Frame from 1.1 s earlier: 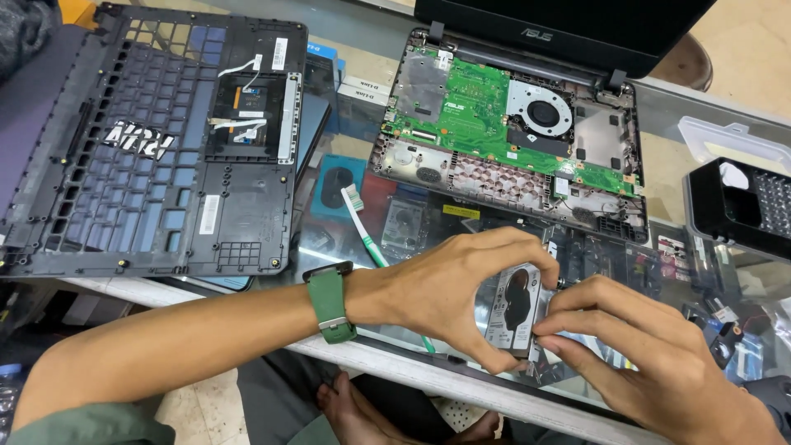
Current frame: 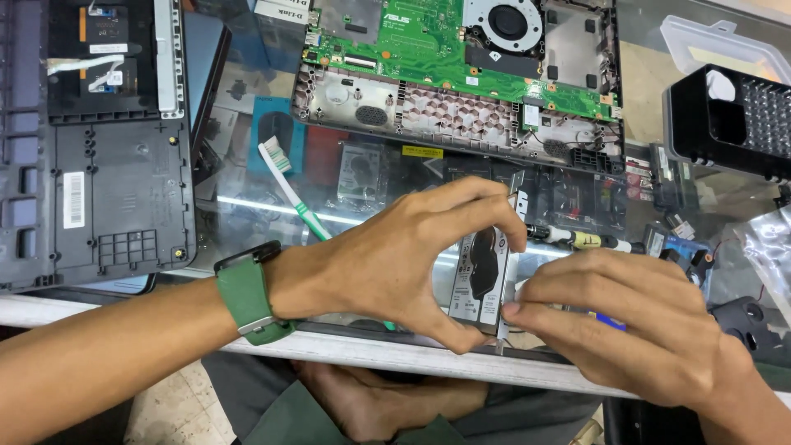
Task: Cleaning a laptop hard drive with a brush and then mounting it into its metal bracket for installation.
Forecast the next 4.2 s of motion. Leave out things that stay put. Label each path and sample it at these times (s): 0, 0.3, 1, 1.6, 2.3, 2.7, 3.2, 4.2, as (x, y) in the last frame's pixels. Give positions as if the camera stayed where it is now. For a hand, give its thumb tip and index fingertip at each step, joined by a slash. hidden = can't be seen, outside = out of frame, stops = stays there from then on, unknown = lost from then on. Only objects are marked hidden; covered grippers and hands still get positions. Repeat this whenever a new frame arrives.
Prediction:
black and white screwdriver with yellow label: (583, 240) (583, 240) (583, 240) (586, 239) (788, 239) (781, 325) (731, 331) (660, 337)
right hand: (531, 334)/(509, 310) (551, 360)/(507, 319) (537, 331)/(512, 314) (601, 273)/(601, 231) outside outside outside (642, 326)/(670, 224)

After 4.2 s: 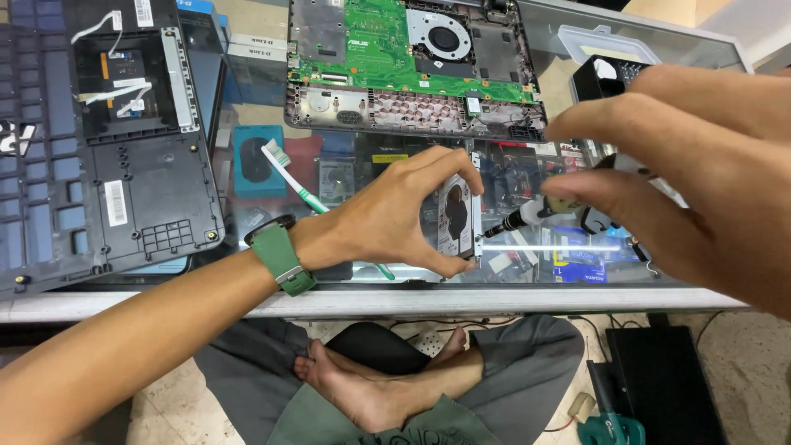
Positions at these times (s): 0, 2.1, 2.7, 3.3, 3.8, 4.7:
black and white screwdriver with yellow label: (569, 198) (575, 208) (575, 201) (577, 202) (584, 194) (594, 211)
left hand: (468, 269)/(475, 198) (474, 271)/(497, 201) stops
right hand: (556, 190)/(560, 129) (538, 183)/(568, 163) (531, 213)/(555, 149) (544, 217)/(546, 168) (563, 212)/(571, 159) (571, 232)/(574, 190)

